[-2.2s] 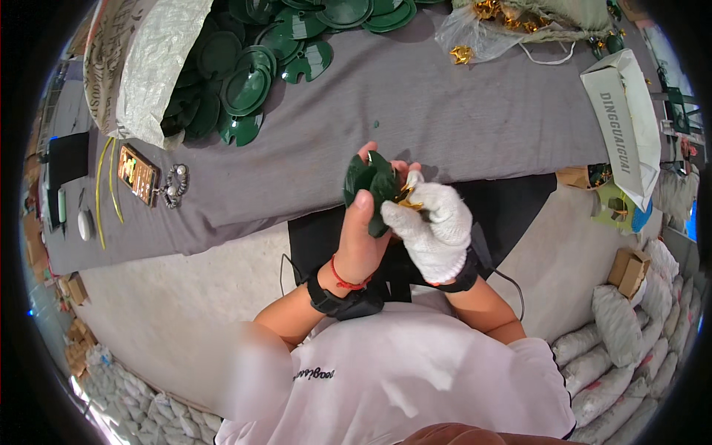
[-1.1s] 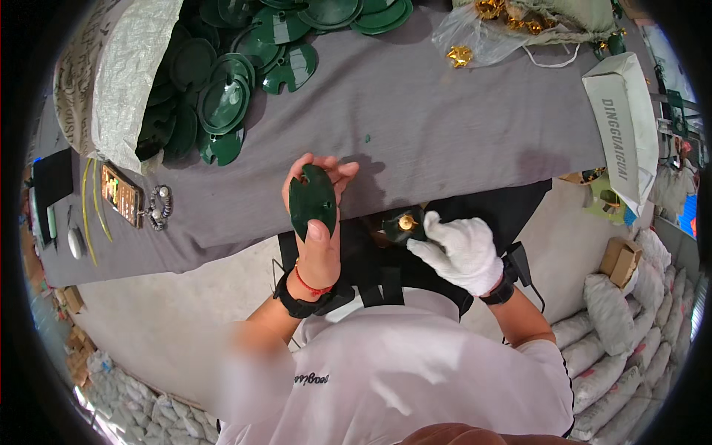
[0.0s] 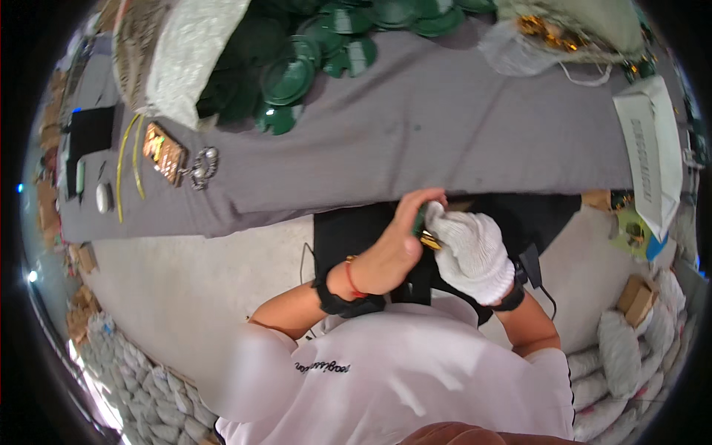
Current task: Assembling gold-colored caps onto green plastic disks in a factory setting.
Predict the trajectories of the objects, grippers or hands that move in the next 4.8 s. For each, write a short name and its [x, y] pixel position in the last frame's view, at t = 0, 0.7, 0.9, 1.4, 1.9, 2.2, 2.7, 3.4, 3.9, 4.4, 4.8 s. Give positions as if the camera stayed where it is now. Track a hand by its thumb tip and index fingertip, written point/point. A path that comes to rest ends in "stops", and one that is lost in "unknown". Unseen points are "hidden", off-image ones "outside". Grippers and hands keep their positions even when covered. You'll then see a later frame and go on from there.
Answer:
stack of green plastic disks: hidden hidden hidden hidden [255, 38] [386, 96] [400, 106] [394, 105] [398, 108] [399, 118] [402, 123]
left hand: [413, 245]/[438, 191] [313, 77]/[276, 47] [246, 88]/[216, 48] [216, 78]/[233, 28] [261, 62]/[250, 17] [341, 89]/[391, 78] [347, 95]/[391, 82] [373, 97]/[376, 76] [359, 94]/[374, 77] [399, 112]/[384, 74] [399, 113]/[379, 72]
right hand: [439, 240]/[428, 215] [444, 235]/[451, 210] [400, 253]/[396, 220] [350, 238]/[344, 211] [393, 195]/[386, 162] [377, 143]/[413, 56] [497, 94]/[487, 82] [460, 53]/[458, 40] [441, 74]/[438, 57] [389, 63]/[405, 19] [432, 55]/[430, 46]

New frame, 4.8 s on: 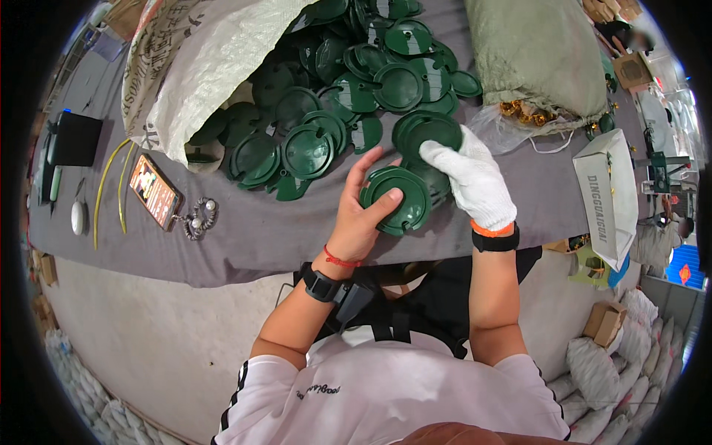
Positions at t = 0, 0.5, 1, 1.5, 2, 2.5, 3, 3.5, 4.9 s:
stack of green plastic disks: [398, 198] [383, 186] [365, 188] [376, 183] [400, 198] [411, 213] [400, 207] [373, 190] [373, 179]
left hand: [398, 191]/[379, 148] [376, 176]/[370, 150] [326, 166]/[364, 151] [340, 179]/[342, 156] [340, 190]/[365, 144] [391, 196]/[401, 169] [386, 189]/[402, 160] [337, 158]/[383, 150] [335, 153]/[389, 141]
right hand: [431, 142]/[427, 129] [455, 163]/[455, 147] [407, 184]/[437, 126] [364, 208]/[401, 145] [399, 226]/[431, 177] [401, 230]/[432, 169] [399, 249]/[442, 181] [401, 152]/[444, 111] [500, 104]/[505, 106]

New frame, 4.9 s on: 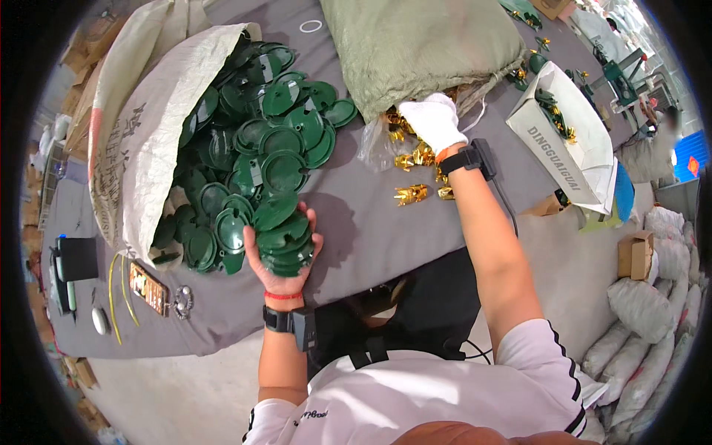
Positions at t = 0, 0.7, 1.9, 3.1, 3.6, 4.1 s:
stack of green plastic disks: [283, 236] [294, 230] [355, 342] [358, 347] [360, 344] [334, 333]
gold cap: hidden hidden [378, 328] [387, 338] [384, 340] hidden
left hand: [243, 227]/[286, 198] [256, 219]/[296, 197] [361, 359]/[358, 305] [361, 349]/[378, 325] [370, 336]/[377, 318] [325, 311]/[342, 303]
right hand: [400, 106]/[411, 103] [429, 97]/[433, 103] [375, 313]/[365, 321] [389, 340]/[384, 327] [385, 348]/[374, 323] [403, 279]/[412, 263]

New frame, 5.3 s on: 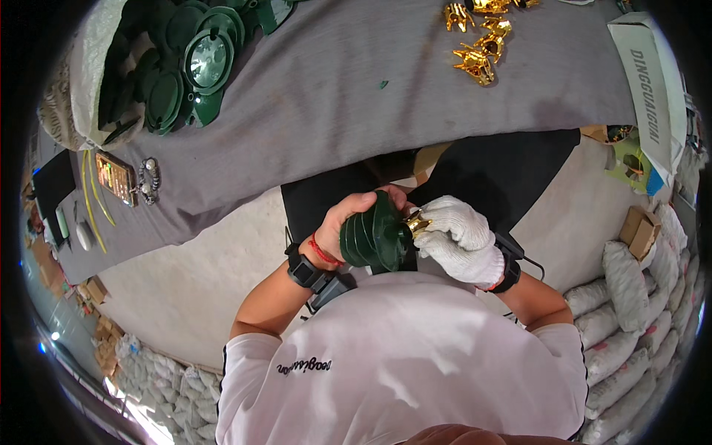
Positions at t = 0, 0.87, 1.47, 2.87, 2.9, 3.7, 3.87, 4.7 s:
stack of green plastic disks: [374, 235] [353, 205] [364, 219] [370, 236] [369, 238] [352, 207] [367, 227] [381, 228]
gold cap: [482, 72] [482, 72] [481, 102] [410, 230] [407, 233] hidden hidden hidden
gold cap: hidden hidden hidden hidden hidden [433, 182] [423, 196] [415, 197]
left hand: [366, 191]/[398, 207] [350, 167]/[375, 161] [347, 184]/[401, 165] [386, 202]/[415, 186] [386, 201]/[421, 191] [357, 176]/[369, 160] [375, 193]/[398, 183] [398, 185]/[418, 159]
right hand: [419, 237]/[422, 224] [446, 159]/[450, 159] [470, 115]/[479, 90] [405, 240]/[403, 208] [404, 244]/[401, 213] [434, 151]/[426, 165] [420, 171]/[418, 177] [392, 209]/[408, 155]

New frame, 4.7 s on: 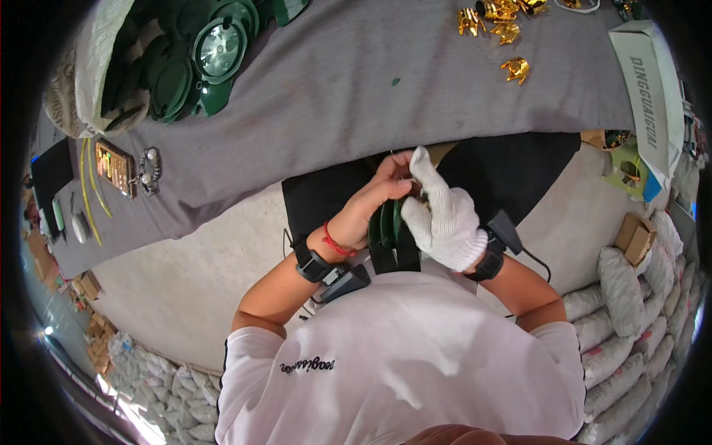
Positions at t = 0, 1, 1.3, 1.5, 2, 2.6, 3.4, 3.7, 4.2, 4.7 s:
stack of green plastic disks: [386, 225] [362, 223] [370, 219] [370, 218] [376, 213] [383, 221] [368, 209] [376, 209] [377, 217] [393, 199]
gold cap: [515, 69] [531, 56] [540, 46] [516, 66] [415, 195] [402, 210] hidden hidden hidden hidden
gold cap: [506, 33] [506, 33] [506, 33] [506, 33] [506, 33] [506, 33] [512, 27] [412, 202] [395, 224] [404, 185]
left hand: [405, 182]/[423, 157] [365, 182]/[401, 173] [375, 176]/[411, 169] [374, 175]/[408, 167] [378, 169]/[417, 167] [397, 182]/[417, 175] [360, 155]/[399, 159] [375, 156]/[414, 161] [387, 155]/[421, 160] [394, 158]/[407, 155]
right hand: [398, 205]/[414, 153] [515, 66]/[539, 51] [525, 55]/[545, 40] [502, 79]/[523, 69] [409, 219]/[414, 204] [405, 228]/[411, 220] [510, 31]/[533, 18] [421, 199]/[403, 177] [404, 222]/[393, 200] [413, 182]/[409, 178]

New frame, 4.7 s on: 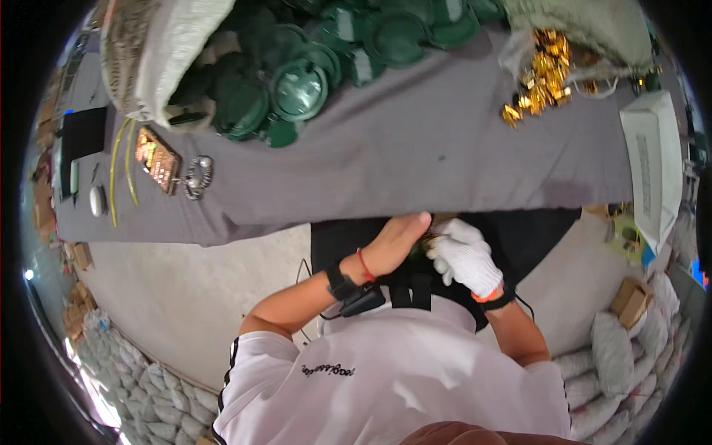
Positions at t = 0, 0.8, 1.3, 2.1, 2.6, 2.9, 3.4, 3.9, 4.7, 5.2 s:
stack of green plastic disks: hidden [308, 81] [308, 81] [306, 83] [308, 108] [314, 130] [344, 139] [380, 193] [397, 258] [397, 269]
gold cap: [512, 115] [512, 115] [512, 115] [512, 115] [512, 115] [512, 115] [512, 115] [512, 115] [501, 131] [440, 269]
left hand: [427, 217]/[435, 215] outside outside [302, 153]/[265, 99] [252, 121]/[238, 89] [273, 138]/[287, 94] [291, 142]/[344, 85] [355, 189]/[395, 136] [392, 270]/[429, 222] [406, 275]/[423, 240]
right hand: [437, 239]/[432, 234] [375, 152]/[366, 114] [385, 45]/outside [301, 68]/[333, 20] [304, 118]/[323, 70] [319, 155]/[318, 103] [410, 44]/[433, 5] [409, 170]/[409, 126] [497, 135]/[509, 109] [430, 283]/[437, 251]

